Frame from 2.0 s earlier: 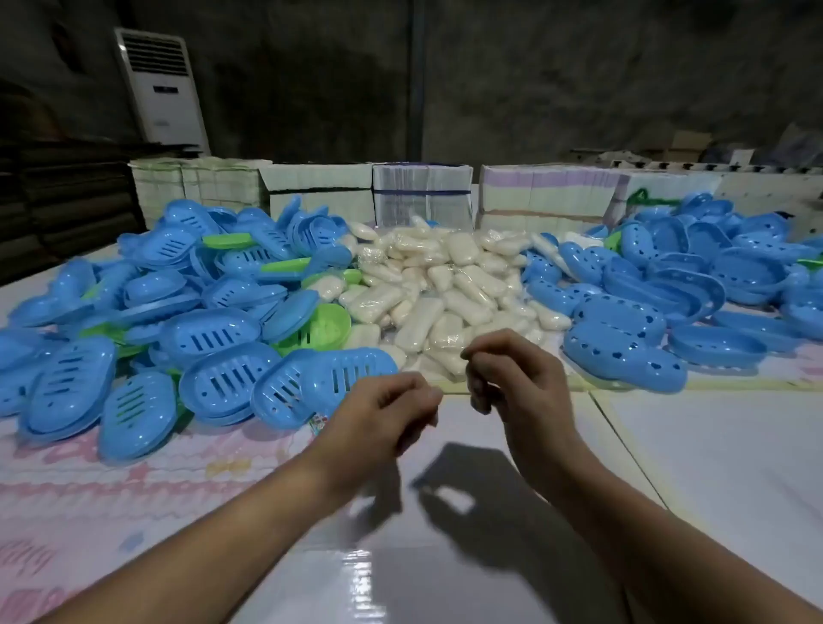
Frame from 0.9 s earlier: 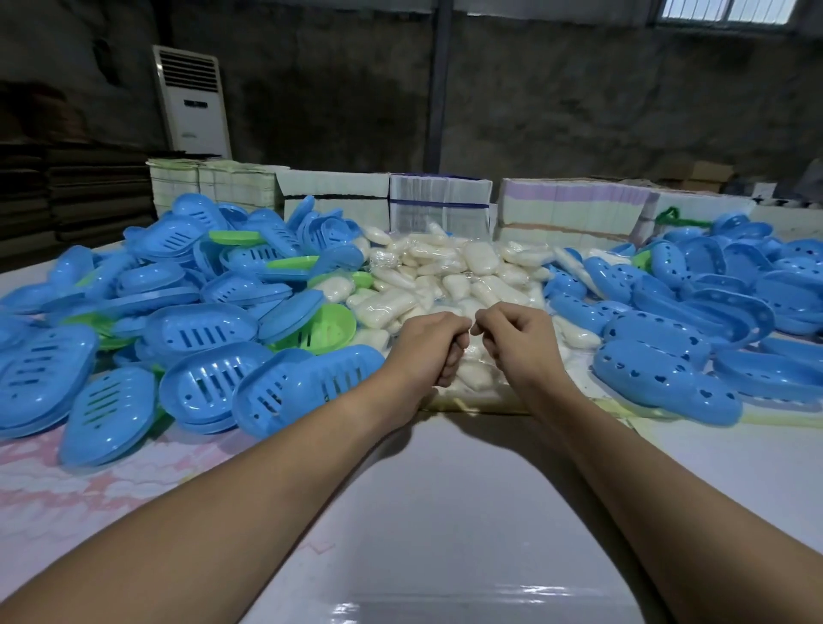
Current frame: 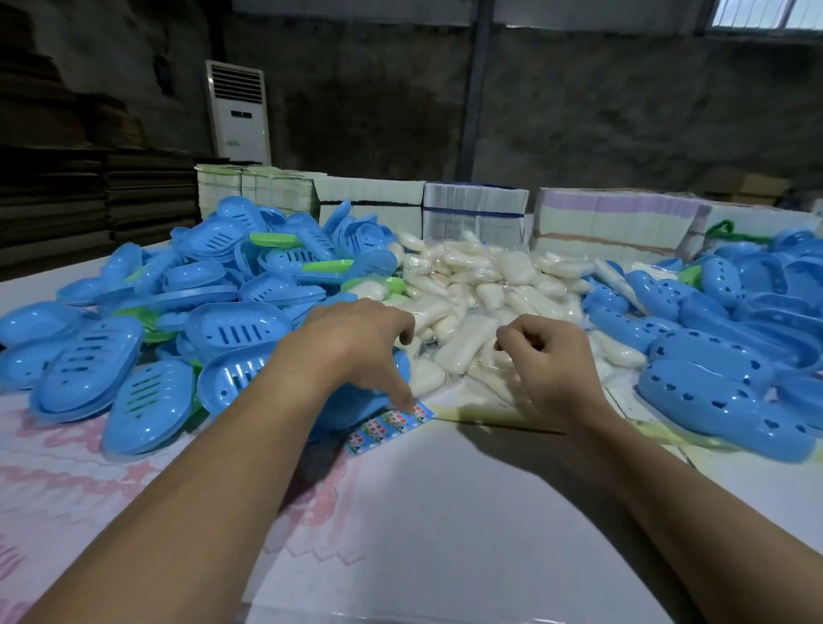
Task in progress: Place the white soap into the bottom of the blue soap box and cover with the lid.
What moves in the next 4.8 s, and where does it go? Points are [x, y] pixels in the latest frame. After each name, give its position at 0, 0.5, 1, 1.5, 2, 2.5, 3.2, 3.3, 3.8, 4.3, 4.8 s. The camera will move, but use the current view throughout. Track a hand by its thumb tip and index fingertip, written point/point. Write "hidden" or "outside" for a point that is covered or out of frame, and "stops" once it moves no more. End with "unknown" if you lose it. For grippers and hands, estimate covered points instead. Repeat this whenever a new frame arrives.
blue slotted soap box bottom: [360, 392] [521, 405] [528, 426] [528, 423] [537, 426] [544, 428] [550, 428] [549, 430] [558, 431] [551, 407] [549, 382]
wrapped white soap bar: [495, 381] [503, 379] [510, 377] [517, 375] [541, 395] [533, 408] [532, 413] [533, 413] [540, 413] [517, 389] hidden
blue lid with heart holes: [688, 392] [688, 392] [688, 392] [688, 392] [688, 392] [688, 392] [688, 392] [688, 392] [643, 366] [556, 390] [543, 380]
left hand: [419, 405]/[411, 335] [522, 423]/[501, 368] [507, 464]/[485, 400] [510, 456]/[491, 405] [515, 452]/[490, 403] [516, 452]/[497, 405] [523, 455]/[501, 405] [524, 455]/[502, 405] [527, 454]/[508, 408] [528, 419]/[504, 379] [525, 386]/[517, 352]
right hand: [504, 335]/[506, 356] [526, 337]/[514, 315] [489, 356]/[483, 325] [513, 360]/[496, 347] [555, 417]/[532, 391] [535, 416]/[517, 378] [554, 381]/[545, 367] [609, 365]/[594, 338] [612, 375]/[615, 322] [572, 420]/[532, 347] [552, 408]/[538, 331]

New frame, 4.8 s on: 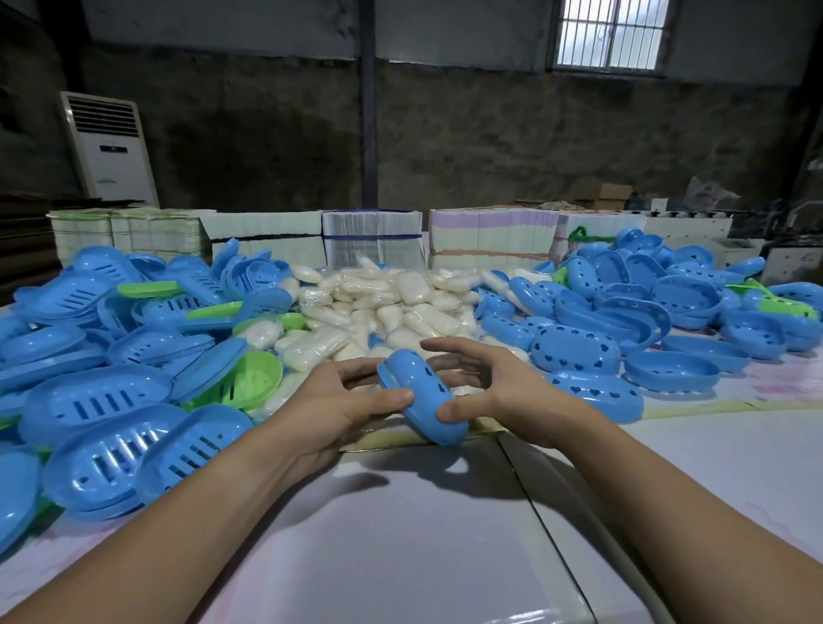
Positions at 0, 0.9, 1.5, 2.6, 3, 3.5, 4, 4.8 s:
blue slotted soap box bottom: [411, 403] [415, 401] [414, 408] [657, 344] outside outside hidden hidden
blue lid with heart holes: [426, 396] [425, 397] [423, 403] [653, 329] outside outside hidden hidden
left hand: [409, 405]/[405, 372] [415, 381]/[429, 358] [420, 382]/[431, 359] [423, 426]/[434, 409] [430, 451]/[444, 428] [423, 441]/[449, 435] [364, 365]/[373, 347] [238, 376]/[244, 333]
right hand: [440, 420]/[420, 349] [427, 398]/[414, 346] [424, 401]/[409, 351] [619, 338]/[639, 295] [819, 400]/outside [606, 301]/[605, 291] [423, 366]/[409, 354] [427, 375]/[410, 367]

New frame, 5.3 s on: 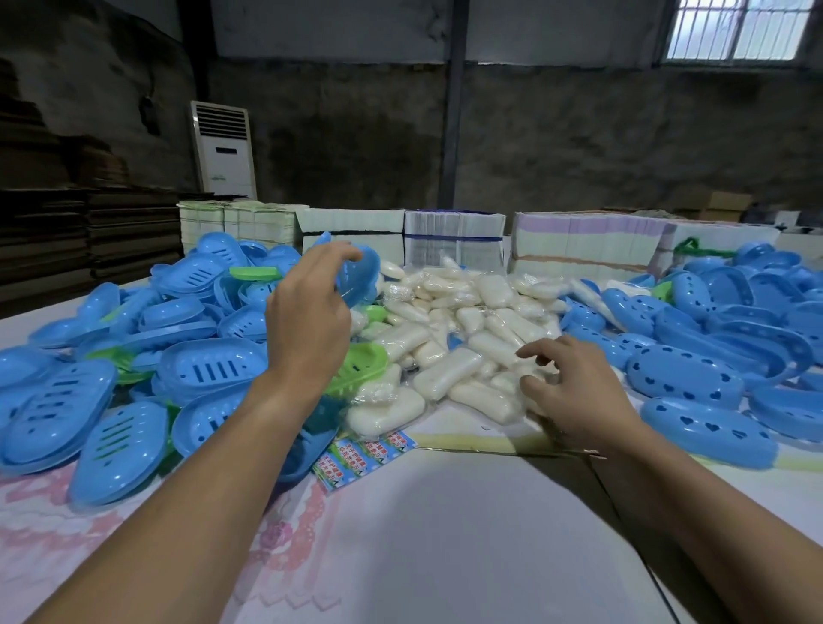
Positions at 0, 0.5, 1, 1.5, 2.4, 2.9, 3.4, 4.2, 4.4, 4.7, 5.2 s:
blue slotted soap box bottom: [350, 274] [504, 460] [505, 448] [506, 441] [500, 450] [504, 459] [505, 456] [528, 457] [533, 460] [511, 440] [488, 391]
wrapped white soap bar: [518, 382] [518, 382] [564, 372] [537, 351] [503, 431] [497, 432] [491, 431] [502, 437] [504, 439] [491, 425] [465, 376]
blue lid with heart holes: [684, 377] [684, 377] [684, 377] [684, 377] [684, 377] [684, 377] [684, 377] [685, 375] [670, 336] [574, 396] [535, 396]
left hand: [314, 290]/[349, 250] [515, 420]/[515, 401] [501, 472]/[497, 389] [493, 461]/[485, 391] [499, 467]/[487, 398] [499, 467]/[480, 422] [500, 467]/[485, 430] [513, 477]/[506, 424] [514, 487]/[512, 420] [497, 473]/[489, 395] [486, 413]/[471, 355]
right hand: [527, 378]/[515, 354] [537, 406]/[514, 362] [570, 384]/[557, 341] [535, 358]/[533, 290] [500, 453]/[467, 426] [530, 444]/[516, 417] [524, 446]/[514, 413] [659, 380]/[661, 340] [645, 358]/[667, 313] [554, 391]/[537, 343] [516, 401]/[506, 337]

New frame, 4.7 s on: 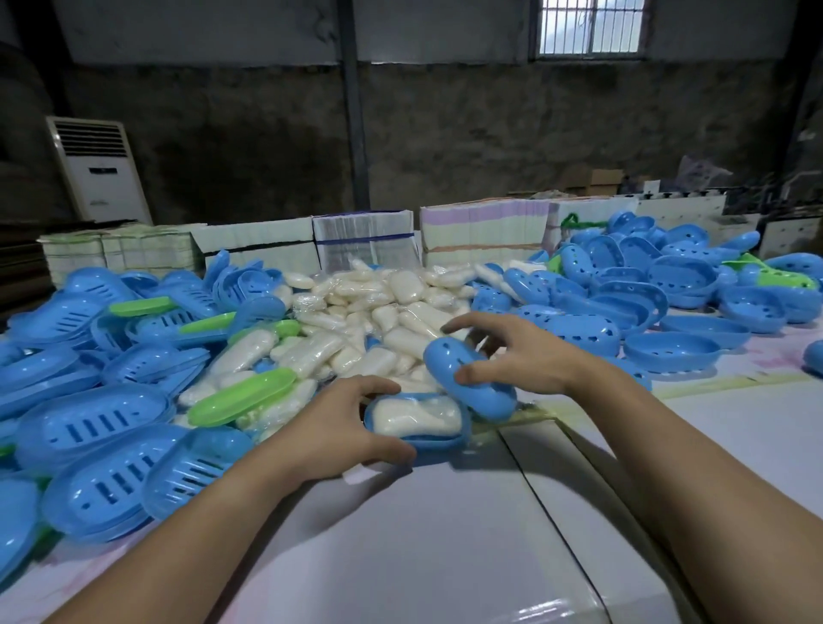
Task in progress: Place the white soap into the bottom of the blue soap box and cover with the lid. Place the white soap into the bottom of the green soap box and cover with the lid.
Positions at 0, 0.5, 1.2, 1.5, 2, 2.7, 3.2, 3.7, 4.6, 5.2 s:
blue slotted soap box bottom: [418, 431] [386, 389] [384, 398] [393, 402] [397, 402] [745, 359] outside outside hidden hidden
wrapped white soap bar: [417, 417] [382, 376] [375, 381] hidden hidden hidden hidden hidden hidden hidden
blue lid with heart holes: [469, 377] [429, 385] [406, 398] [402, 396] [403, 397] [734, 342] outside outside hidden hidden
green slotted soap box bottom: [242, 398] [242, 398] [242, 398] [242, 398] [242, 398] [242, 398] [242, 398] [242, 398] [276, 370] [408, 451]
left hand: [415, 464]/[404, 390] [396, 409]/[379, 355] [396, 421]/[391, 377] [401, 413]/[397, 367] [402, 395]/[409, 360] [437, 430]/[435, 385] [432, 451]/[436, 400] [439, 423]/[442, 400] [308, 376]/[291, 352] [445, 496]/[448, 386]
right hand: [456, 375]/[438, 332] [423, 392]/[406, 332] [412, 411]/[390, 344] [408, 408]/[388, 341] [405, 400]/[393, 344] [675, 347]/[717, 317] outside [590, 305]/[587, 292] [429, 381]/[412, 368] [427, 381]/[412, 359]

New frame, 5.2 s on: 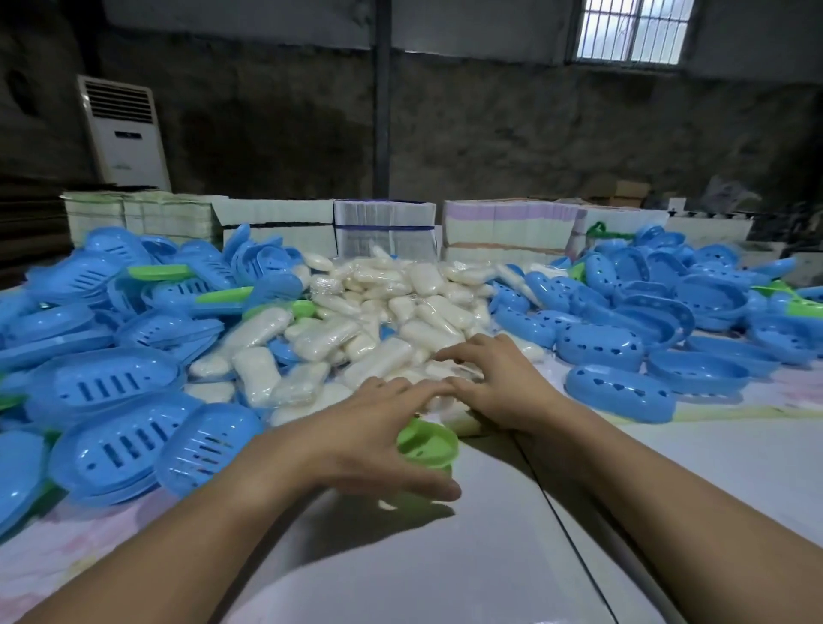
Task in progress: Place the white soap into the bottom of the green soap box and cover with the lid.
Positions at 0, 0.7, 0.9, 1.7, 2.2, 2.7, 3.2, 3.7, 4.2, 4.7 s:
green slotted soap box bottom: [419, 445] [405, 449] [408, 452] [420, 424] [426, 421] [426, 420] [438, 413] [458, 383] [461, 393] [458, 382]
wrapped white soap bar: [448, 387] [429, 398] [434, 392] [419, 410] [422, 412] [422, 415] [433, 407] [459, 369] [470, 350] [476, 343]
left hand: [459, 496]/[469, 384] [408, 486]/[412, 382] [386, 482]/[407, 388] [429, 458]/[398, 403] [435, 453]/[399, 400] [436, 453]/[400, 402] [452, 434]/[416, 396] [478, 391]/[443, 346] [492, 365]/[468, 324] [497, 359]/[468, 325]
right hand: [443, 376]/[429, 353] [424, 415]/[415, 373] [434, 402]/[418, 366] [418, 424]/[407, 402] [448, 418]/[436, 392] [451, 411]/[451, 403] [453, 384]/[442, 378] [532, 277]/[526, 277] [563, 281]/[573, 274] [576, 268]/[581, 250]

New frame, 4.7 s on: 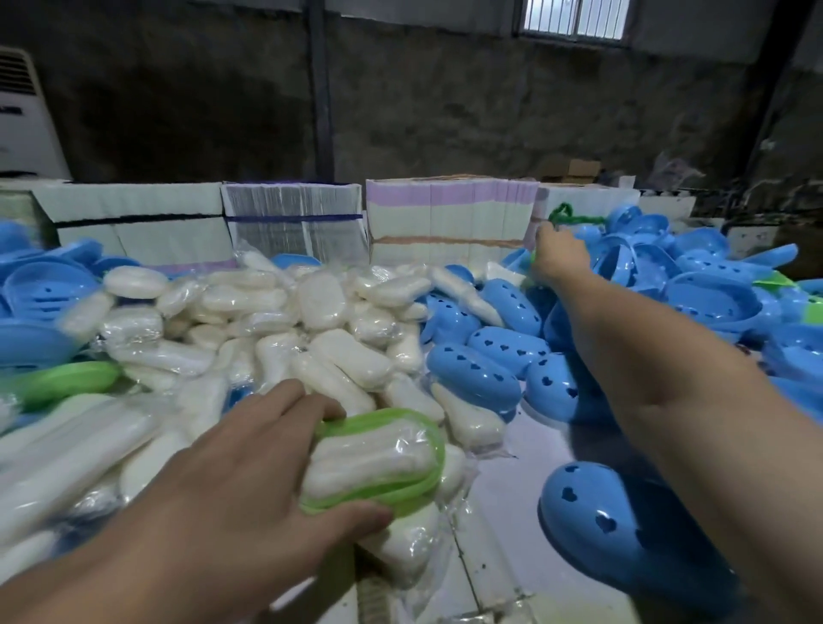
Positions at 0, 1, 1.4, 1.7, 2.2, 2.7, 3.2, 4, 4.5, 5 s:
green slotted soap box bottom: [373, 467] [232, 592] outside [191, 600] outside [189, 619] [179, 617] [181, 619] outside outside
wrapped white soap bar: [369, 459] [212, 576] outside [161, 574] hidden hidden hidden hidden hidden hidden
green lid with heart holes: [532, 260] [256, 514] [185, 621] outside outside outside outside outside outside outside
left hand: [394, 543]/[361, 408] outside/[221, 515] outside/[178, 517] outside/[186, 482] outside/[239, 550] outside/[228, 506] outside/[222, 494] outside/[221, 503] outside/[238, 514] [173, 616]/[252, 531]
right hand: [540, 265]/[545, 241] [257, 508]/[308, 361] [267, 573]/[286, 400] outside/[255, 463] outside/[218, 499] outside/[224, 480] outside/[236, 462] outside/[231, 468] outside/[225, 512] outside/[187, 509]

